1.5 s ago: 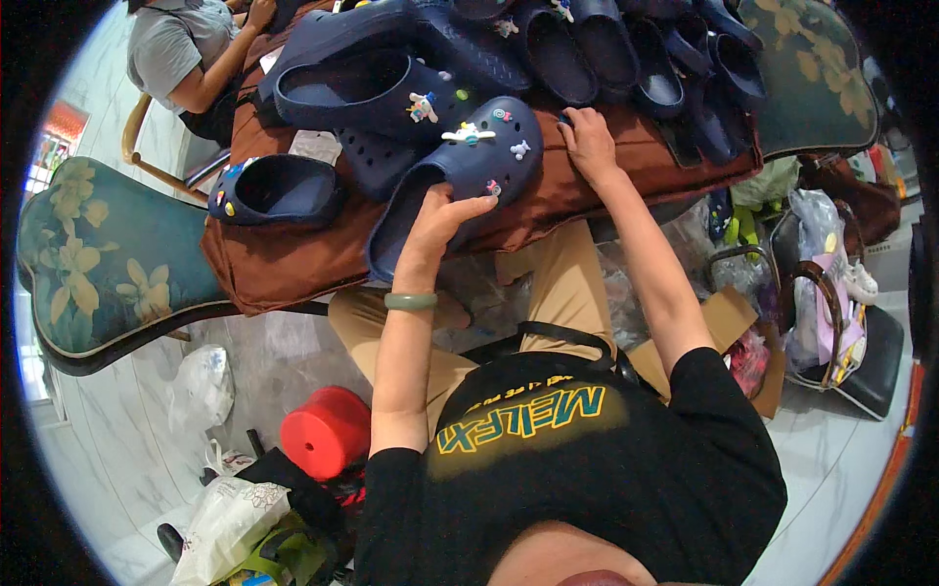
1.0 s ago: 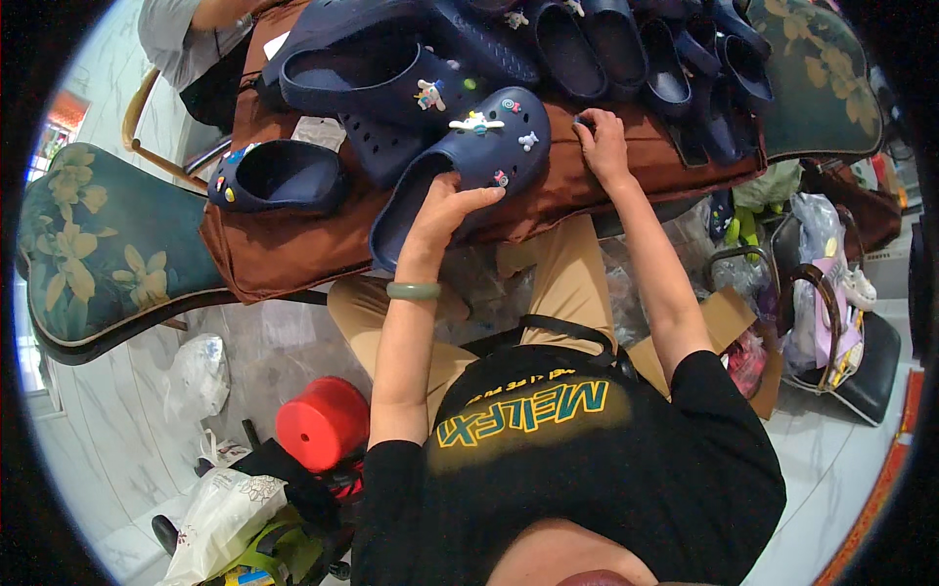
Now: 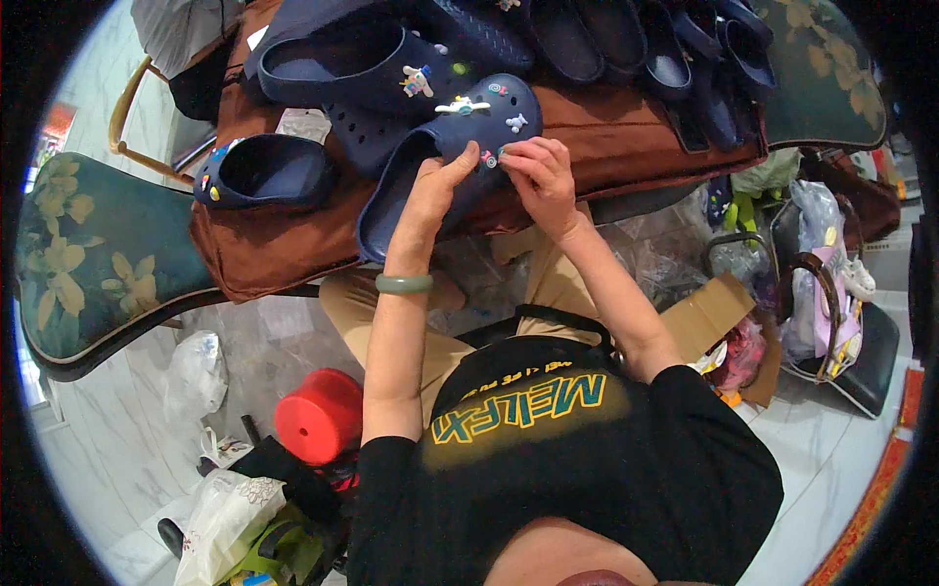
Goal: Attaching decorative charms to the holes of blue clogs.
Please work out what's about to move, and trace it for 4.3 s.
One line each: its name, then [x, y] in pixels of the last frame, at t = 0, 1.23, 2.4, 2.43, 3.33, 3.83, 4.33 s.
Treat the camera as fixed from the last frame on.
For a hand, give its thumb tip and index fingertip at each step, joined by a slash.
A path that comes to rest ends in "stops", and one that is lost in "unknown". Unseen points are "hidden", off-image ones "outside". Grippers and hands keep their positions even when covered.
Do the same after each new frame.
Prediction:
navy clog with several charms: [448, 157] [456, 153] outside outside outside stops
left hand: [475, 142]/[483, 150] [492, 169]/[492, 154] [366, 304]/[335, 303] [368, 310]/[335, 310] [361, 270]/[336, 264] [363, 258]/[341, 249] [405, 249]/[378, 241]
right hand: [508, 164]/[506, 157] [530, 208]/[536, 181] [541, 30]/[530, 7] [536, 5]/outside [552, 59]/[550, 46] [552, 131]/[550, 129] [542, 134]/[541, 133]

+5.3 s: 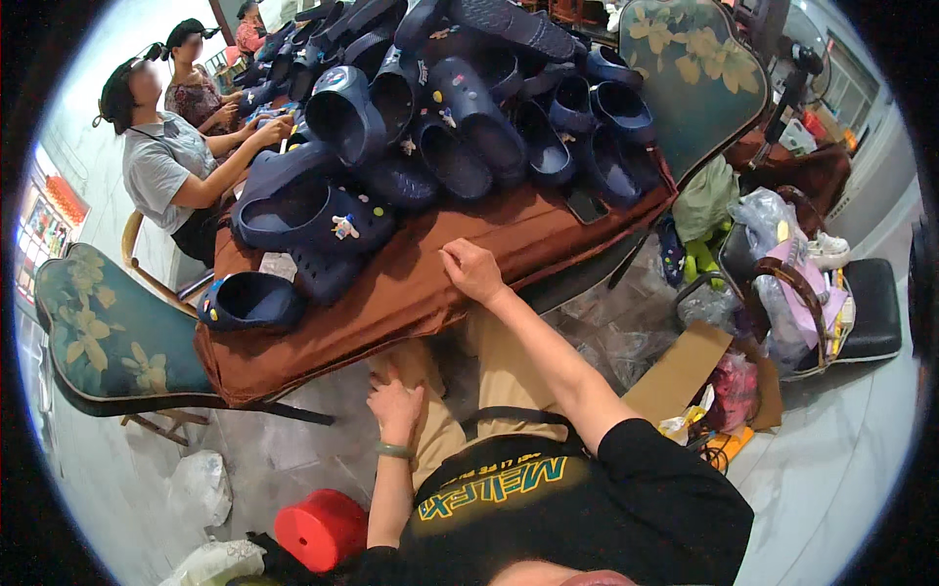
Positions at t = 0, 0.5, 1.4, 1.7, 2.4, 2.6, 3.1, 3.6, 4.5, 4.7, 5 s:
navy clog with white, yellow and pink charms: [478, 117] [478, 117] [478, 117] [478, 117] [498, 134] [476, 223] [422, 278] stops
white cartoon character charm: [446, 116] [446, 116] [446, 116] [446, 116] [480, 115] [459, 206] [423, 239] [416, 240] [405, 243] [411, 243] [418, 228]
round yellow charm: [437, 97] [437, 97] [437, 97] [437, 97] [464, 92] [435, 179] [443, 229] hidden hidden hidden hidden
pink and blue charm: [459, 79] [459, 79] [459, 79] [459, 79] [459, 144] [459, 170] [459, 213] [458, 250] [455, 251] stops
left hand: [421, 388]/[385, 358] [416, 383]/[379, 360] [408, 384]/[384, 374] [417, 373]/[387, 359] [419, 392]/[387, 369] [474, 340]/[425, 299] [387, 275]/[389, 264] [378, 272]/[377, 263] [412, 259]/[404, 265] stops
right hand: [445, 253]/[447, 252] [454, 258]/[455, 256] [643, 86]/[643, 68] [625, 77]/[630, 59] [535, 124]/[538, 128] [512, 213]/[511, 210] [443, 240]/[436, 217] [447, 226]/[443, 225] [412, 239]/[412, 240] [411, 245]/[414, 244] [404, 240]/[414, 238]

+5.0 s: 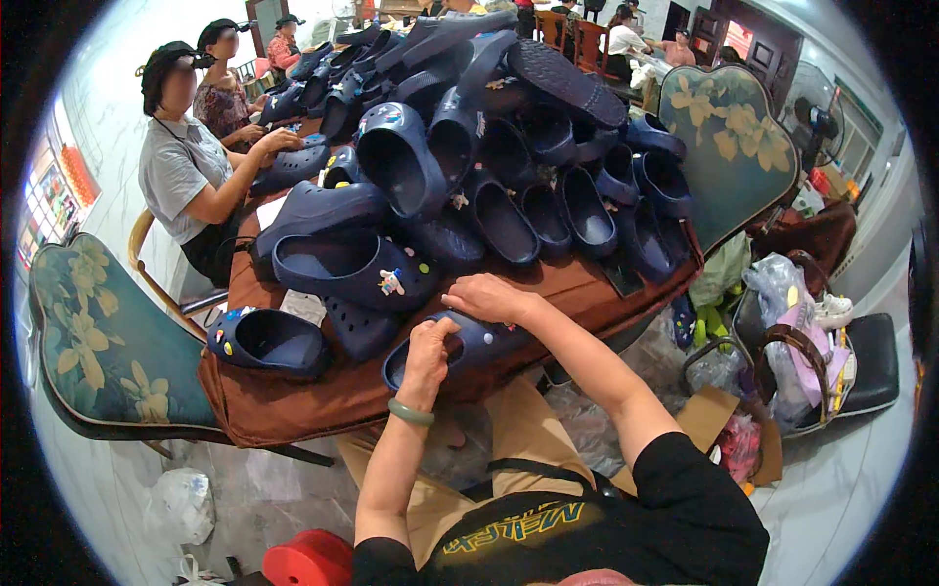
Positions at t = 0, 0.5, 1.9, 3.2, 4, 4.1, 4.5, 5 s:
white cartoon character charm: [463, 291] [477, 263] [541, 294] stops
left hand: [456, 322]/[445, 327] [466, 313]/[469, 321] [479, 318]/[484, 325] [467, 321]/[460, 332] [486, 322]/[486, 317] [486, 321]/[486, 317] [488, 324]/[495, 323] [484, 320]/[490, 317]
right hand: [446, 301]/[454, 300] [496, 259]/[492, 253] [541, 268]/[545, 258] [488, 341]/[493, 336] [493, 337]/[498, 336] [501, 332]/[506, 332] [576, 273]/[573, 265] [554, 284]/[550, 274]

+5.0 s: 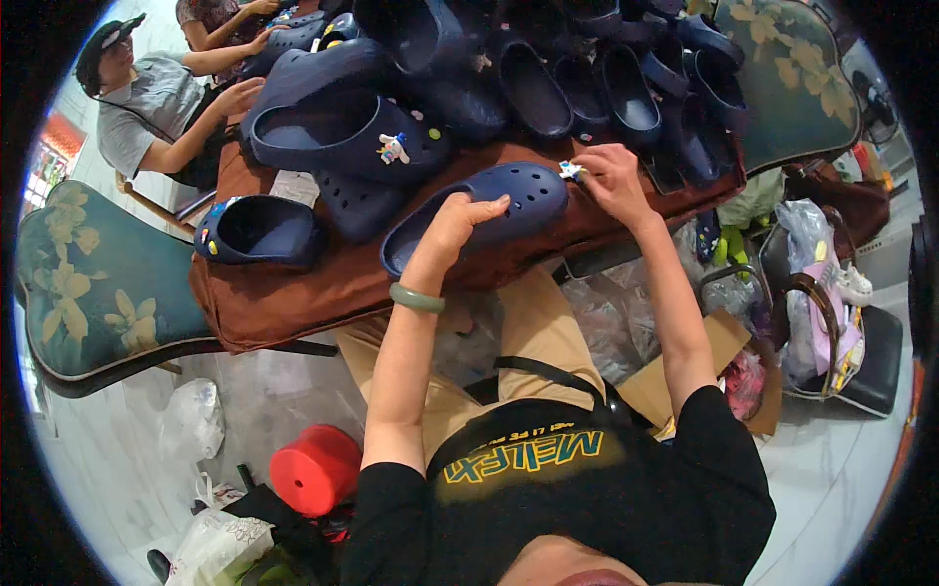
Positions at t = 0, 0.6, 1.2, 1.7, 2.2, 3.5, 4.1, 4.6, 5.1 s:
navy clog with white, yellow and pink charms: [478, 217] [479, 219] [468, 231] [469, 227] [483, 235] stops
white cartoon character charm: [571, 170] [537, 158] [486, 193] [489, 188] [508, 201] [504, 192] stops
left hand: [507, 197]/[514, 195] [497, 203]/[513, 200] [509, 239]/[520, 225] [510, 215]/[516, 220] [508, 232]/[513, 204] [500, 216]/[507, 204] [497, 227]/[503, 221] [506, 235]/[510, 232] [499, 215]/[505, 209]
right hand: [590, 168]/[586, 155] [556, 161]/[550, 147] [512, 195]/[503, 180] [509, 189]/[508, 184] [518, 205]/[506, 172] [526, 189]/[518, 178] [511, 200]/[513, 188] [518, 213]/[509, 187] [529, 167]/[524, 157]

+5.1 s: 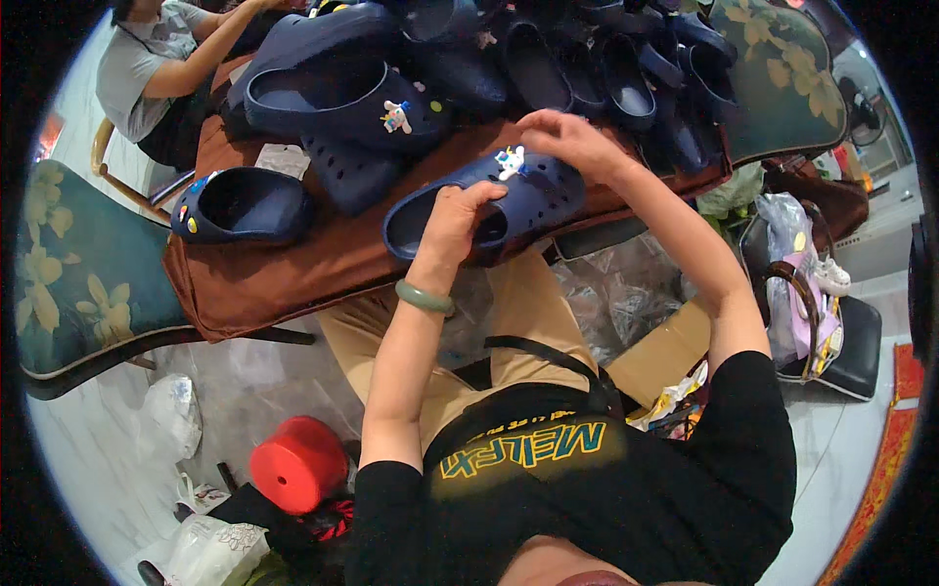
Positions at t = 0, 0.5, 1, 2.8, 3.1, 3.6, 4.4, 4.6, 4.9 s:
navy clog with white, yellow and pink charms: [486, 205] [470, 177] [465, 178] [469, 174] [469, 176] [466, 176] [463, 182] stops
white cartoon character charm: [511, 163] [470, 134] [471, 133] [476, 132] [474, 132] [472, 132] [471, 134] [471, 132] [479, 140]
round yellow charm: [584, 153] [582, 154] [548, 154] [502, 167] [508, 166] [507, 167] [511, 170] [509, 166] [513, 182]
pink and blue charm: hidden hidden [590, 118] [590, 118] [584, 119] [576, 120] [519, 148] [517, 147] [528, 161]
left hand: [502, 187]/[507, 181] [448, 133]/[449, 150] [488, 147]/[493, 155] [515, 172]/[507, 165] [514, 171]/[506, 162] [514, 173]/[508, 161] [514, 174]/[506, 165] [515, 171]/[505, 166] [514, 185]/[503, 178]
right hand: [531, 142]/[523, 133] [591, 147]/[591, 141] [557, 157]/[562, 150] [508, 184]/[511, 164] [577, 124]/[589, 113] [572, 128]/[577, 118] [538, 174]/[524, 153] [532, 177]/[518, 152] [537, 188]/[524, 163]

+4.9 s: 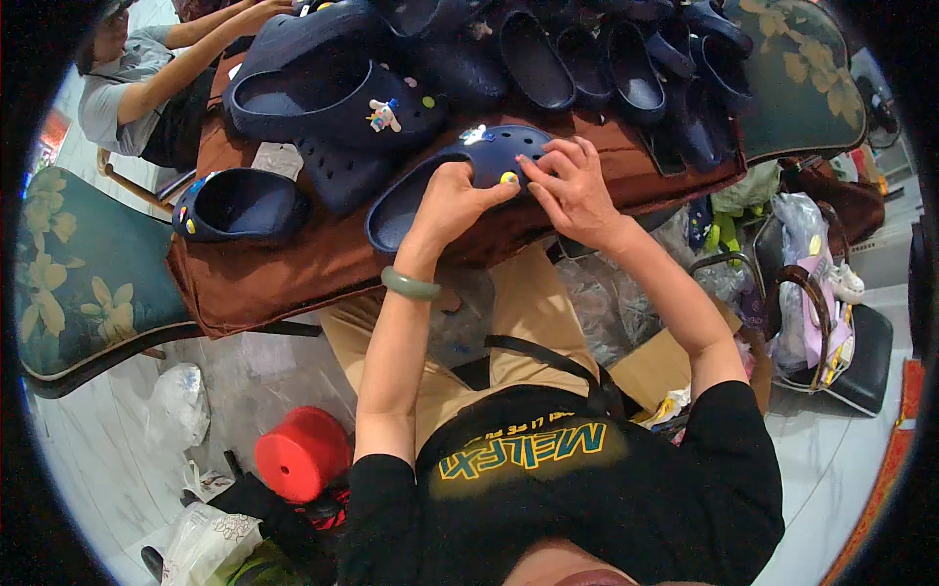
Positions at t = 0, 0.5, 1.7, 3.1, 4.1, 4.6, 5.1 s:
navy clog with white, yellow and pink charms: [461, 182] [463, 179] [473, 194] [477, 190] [474, 189] [468, 195] [366, 229]
white cartoon character charm: [474, 135] [475, 132] [493, 145] [501, 147] [489, 145] [489, 144] [320, 200]
round yellow charm: [509, 179] [507, 170] [519, 196] [528, 207] [514, 197] [521, 188] [388, 235]
pink and blue charm: [521, 158] [526, 155] [537, 180] [540, 186] [543, 177] [530, 178] [342, 213]
small dark charm: hidden hidden [569, 154] [551, 163] hidden hidden hidden
left hand: [511, 182]/[500, 174] [508, 179]/[500, 167] [524, 208]/[512, 195] [523, 218]/[485, 219] [513, 197]/[503, 195] [526, 173]/[492, 185] [377, 266]/[374, 237]
right hand: [535, 185]/[521, 159] [589, 118]/[599, 108] [579, 157]/[575, 144] [545, 166]/[529, 138] [558, 118]/[542, 133] [571, 113]/[559, 131] [575, 112]/[564, 132]

